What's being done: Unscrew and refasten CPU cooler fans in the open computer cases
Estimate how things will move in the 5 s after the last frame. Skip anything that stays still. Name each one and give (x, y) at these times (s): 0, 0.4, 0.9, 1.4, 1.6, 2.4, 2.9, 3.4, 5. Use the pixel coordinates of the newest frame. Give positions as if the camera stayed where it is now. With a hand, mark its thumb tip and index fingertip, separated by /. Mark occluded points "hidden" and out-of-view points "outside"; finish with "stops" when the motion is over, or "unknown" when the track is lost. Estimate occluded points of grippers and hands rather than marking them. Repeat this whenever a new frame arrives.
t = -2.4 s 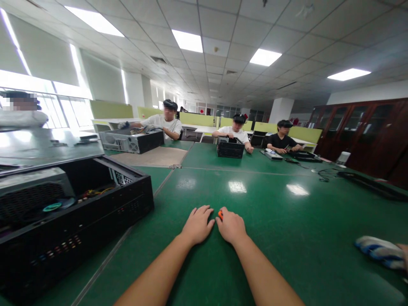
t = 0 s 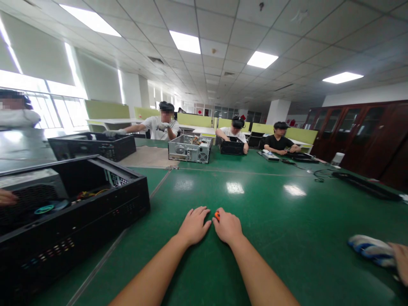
orange and black screwdriver: (217, 216) (215, 217) (208, 203) (211, 210) (211, 211) (210, 210) (213, 209) (215, 209) hidden
left hand: (209, 222)/(211, 212) (211, 223)/(218, 215) (209, 211)/(211, 210) (208, 219)/(211, 215) (207, 218)/(210, 217) (209, 217)/(210, 218) (212, 218)/(209, 223) (205, 212)/(207, 225) (188, 196)/(181, 210)
right hand: (215, 218)/(218, 215) (219, 222)/(218, 206) (210, 210)/(214, 203) (207, 212)/(206, 213) (208, 213)/(206, 215) (207, 211)/(205, 215) (209, 209)/(206, 207) (212, 206)/(206, 209) unknown

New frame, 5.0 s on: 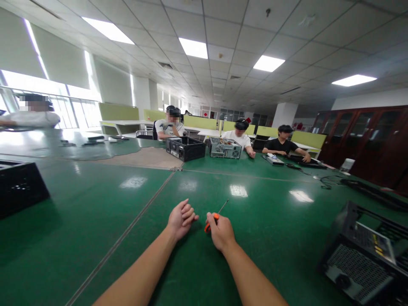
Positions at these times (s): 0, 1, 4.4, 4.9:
black computer case with mesh side: (368, 257) (368, 257) (259, 249) (153, 222)
left hand: (189, 198)/(182, 212) (217, 290)/(232, 239) (242, 235)/(236, 256) unknown

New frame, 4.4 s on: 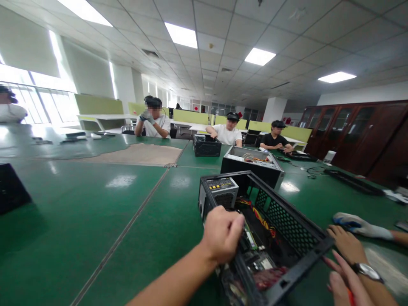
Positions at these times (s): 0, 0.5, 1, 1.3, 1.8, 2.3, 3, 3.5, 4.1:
orange and black screwdriver: hidden hidden hidden (246, 175) hidden hidden hidden (230, 193) (216, 212)
black computer case with mesh side: (263, 231) (166, 216) (82, 203) stops
silver and black computer case: (253, 166) (253, 166) (253, 166) (253, 166) (250, 168) (252, 175) (247, 247) (234, 252) (234, 252)

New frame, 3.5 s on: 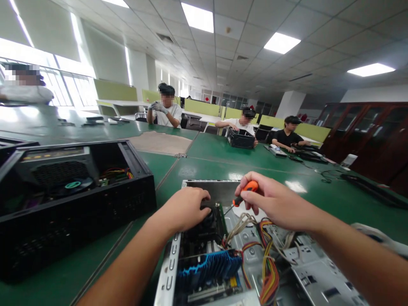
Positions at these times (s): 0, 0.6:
orange and black screwdriver: (246, 191) (227, 208)
right hand: (242, 195)/(240, 194) (230, 209)/(222, 206)

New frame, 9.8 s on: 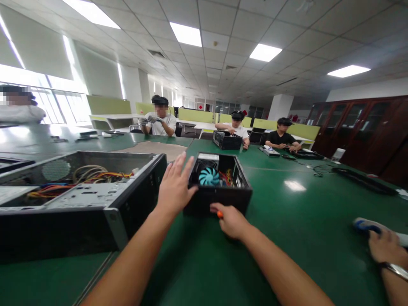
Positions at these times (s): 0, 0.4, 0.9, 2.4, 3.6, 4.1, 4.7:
orange and black screwdriver: (220, 214) (218, 210) (219, 208) (210, 213) stops
black computer case with blue fan: (218, 184) (213, 148) stops
left hand: (196, 198)/(197, 172) (203, 214)/(204, 197) (204, 213)/(205, 200) (199, 212)/(203, 201) stops
right hand: (218, 210)/(220, 204) (221, 210)/(219, 210) (222, 208)/(219, 208) (206, 214)/(208, 209) (206, 215)/(208, 209) (210, 212)/(209, 207) (210, 214)/(209, 209)

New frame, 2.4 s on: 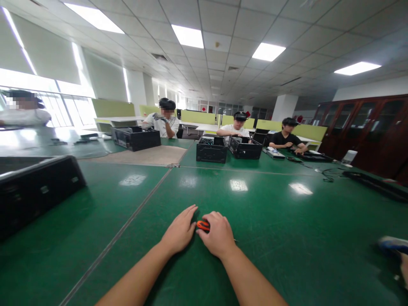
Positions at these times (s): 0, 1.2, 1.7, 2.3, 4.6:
left hand: (193, 223)/(197, 209) (192, 223)/(198, 210) (190, 224)/(198, 210) (190, 224)/(197, 210) (200, 211)/(210, 213)

